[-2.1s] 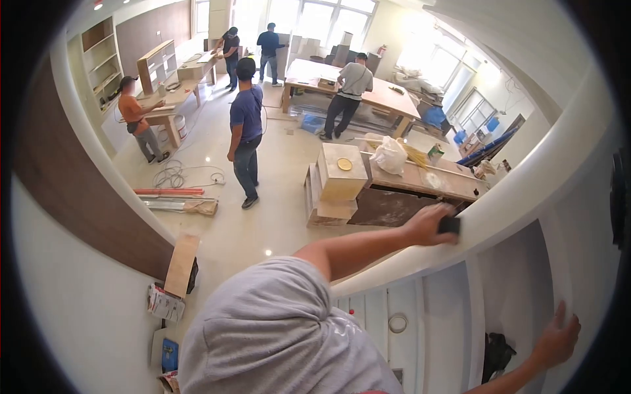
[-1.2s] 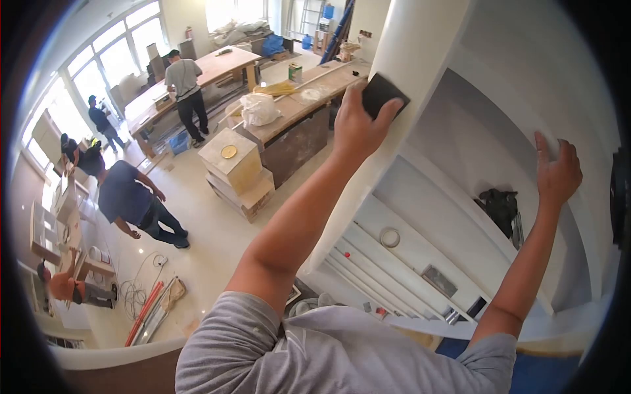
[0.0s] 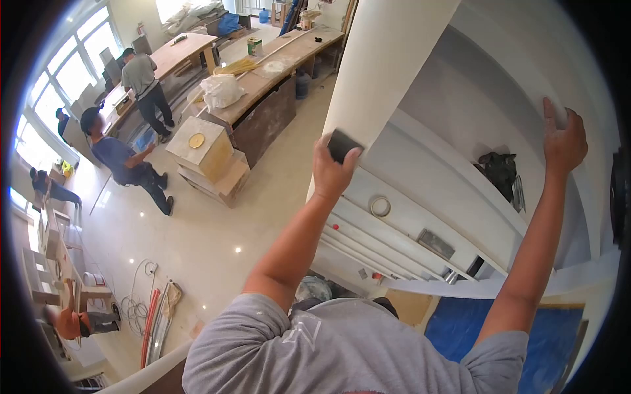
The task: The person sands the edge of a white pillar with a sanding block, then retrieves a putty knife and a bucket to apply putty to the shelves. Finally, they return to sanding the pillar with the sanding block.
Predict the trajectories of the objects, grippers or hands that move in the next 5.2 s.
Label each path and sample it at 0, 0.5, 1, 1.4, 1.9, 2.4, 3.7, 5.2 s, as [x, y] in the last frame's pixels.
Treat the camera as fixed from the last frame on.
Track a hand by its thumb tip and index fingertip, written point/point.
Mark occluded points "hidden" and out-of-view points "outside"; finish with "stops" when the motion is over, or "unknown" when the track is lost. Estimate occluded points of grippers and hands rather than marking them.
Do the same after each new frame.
black sanding block: [344, 147] [343, 147] [360, 115] [361, 116] [373, 65] [311, 224] [266, 279] hidden
left hand: [358, 148]/[331, 131] [356, 149]/[327, 137] [371, 118]/[340, 100] [376, 119]/[342, 101] [393, 68]/[349, 50] [319, 224]/[303, 217] [273, 281]/[264, 283] unknown
right hand: [545, 101]/[567, 110] [544, 100]/[566, 108] [543, 100]/[565, 109] [544, 101]/[565, 111] [547, 100]/[565, 114] [548, 98]/[565, 108] [549, 101]/[564, 96] unknown

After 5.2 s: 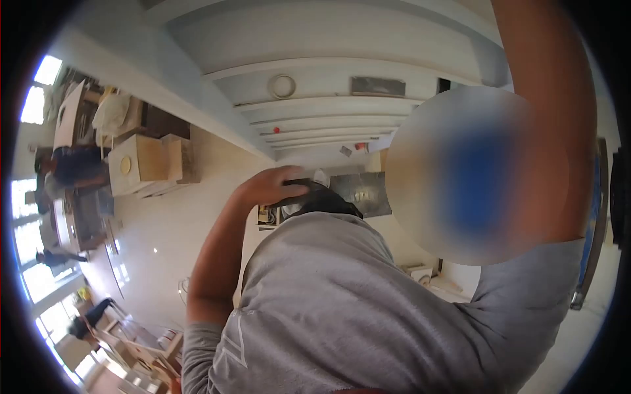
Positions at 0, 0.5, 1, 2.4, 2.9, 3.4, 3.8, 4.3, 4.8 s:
black sanding block: hidden hidden [315, 165] [168, 102] [166, 100] [168, 105] [187, 118] [183, 136] [168, 109]

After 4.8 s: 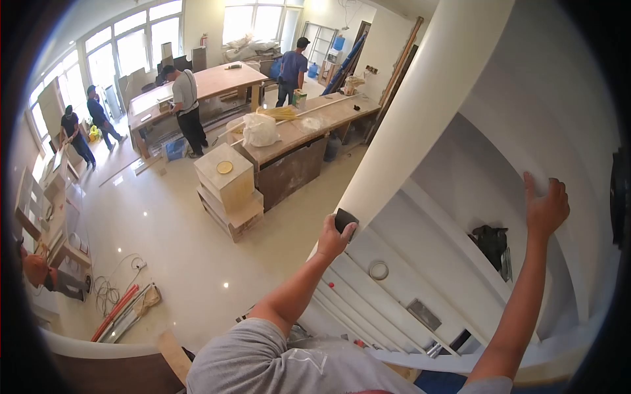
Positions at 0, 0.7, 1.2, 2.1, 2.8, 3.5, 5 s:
black sanding block: [345, 222] [344, 228] [342, 233] [355, 220] [350, 223] [335, 243] [361, 207]
left hand: [354, 226]/[336, 217] [353, 232]/[336, 222] [351, 236]/[335, 226] [363, 227]/[343, 215] [360, 227]/[341, 216] [343, 245]/[328, 236] [369, 211]/[353, 204]

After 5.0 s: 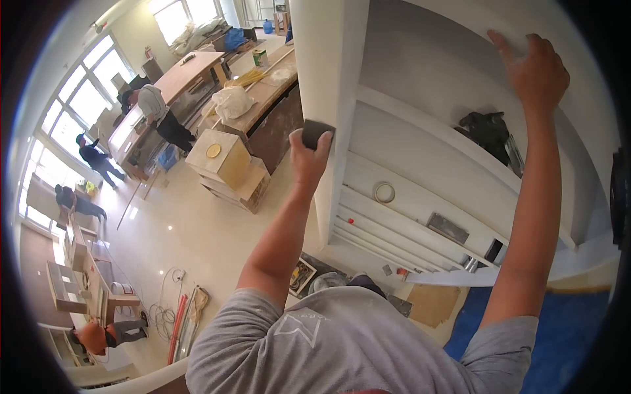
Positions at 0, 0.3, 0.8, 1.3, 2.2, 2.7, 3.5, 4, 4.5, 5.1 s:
black sanding block: [317, 134] [312, 159] [331, 179] [358, 130] [358, 61] [355, 82] [355, 83] [353, 105] [353, 94] [353, 90]
left hand: [327, 134]/[309, 134] [323, 154]/[305, 151] [325, 165]/[332, 171] [337, 148]/[336, 151] [255, 301]/[251, 310] [262, 286]/[255, 288] [263, 291]/[256, 293] [263, 288]/[255, 289] [264, 291]/[256, 293] [264, 293]/[256, 295]
right hand: [491, 40]/[529, 46] [495, 36]/[531, 42] [451, 117]/[460, 106] [351, 129]/[362, 106] [343, 67]/[357, 70] [339, 88]/[357, 89] [341, 90]/[355, 92] [339, 107]/[353, 108] [341, 102]/[353, 103] [340, 98]/[353, 101]

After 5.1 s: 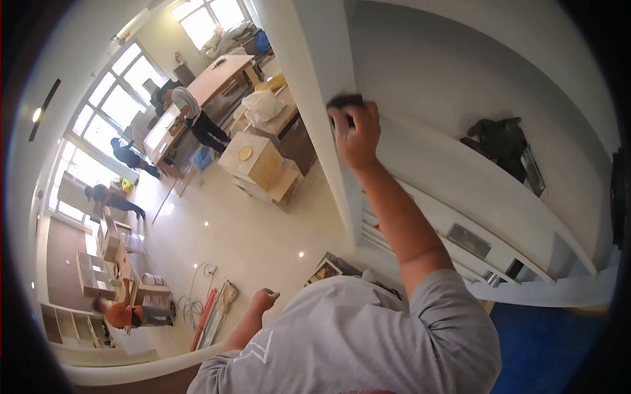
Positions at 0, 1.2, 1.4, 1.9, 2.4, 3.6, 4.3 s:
black sanding block: [345, 105] [350, 127] [347, 112] [347, 115] [351, 128] [347, 123] [348, 118]
right hand: [332, 115]/[345, 117] [336, 129]/[347, 129] [334, 118]/[344, 119] [333, 120]/[345, 122] [339, 131]/[347, 132] [335, 126]/[344, 126] [337, 123]/[345, 124]

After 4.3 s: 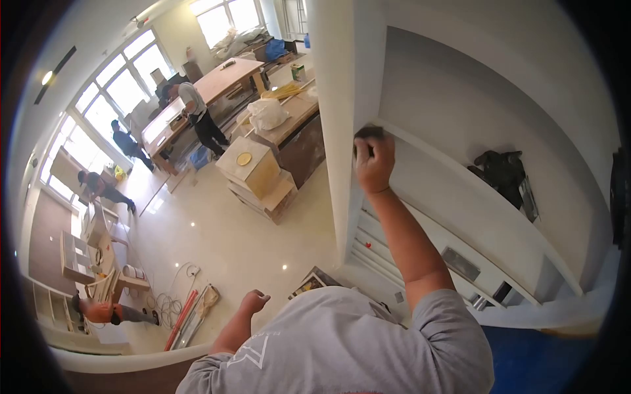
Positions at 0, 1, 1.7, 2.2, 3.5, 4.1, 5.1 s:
black sanding block: [369, 136] [338, 249] [259, 303] [249, 334] [328, 349] [331, 349] [329, 321]
left hand: [269, 296]/[262, 295] [341, 267]/[338, 237] [264, 310]/[258, 304] [254, 336]/[247, 335] [337, 352]/[327, 350] [340, 354]/[327, 351] [334, 317]/[330, 316]
right hand: [358, 140]/[365, 142] [385, 243]/[394, 223] [503, 210]/[521, 203] [478, 204]/[503, 205] [501, 220]/[516, 217] [506, 208]/[521, 200] [417, 328]/[421, 328]

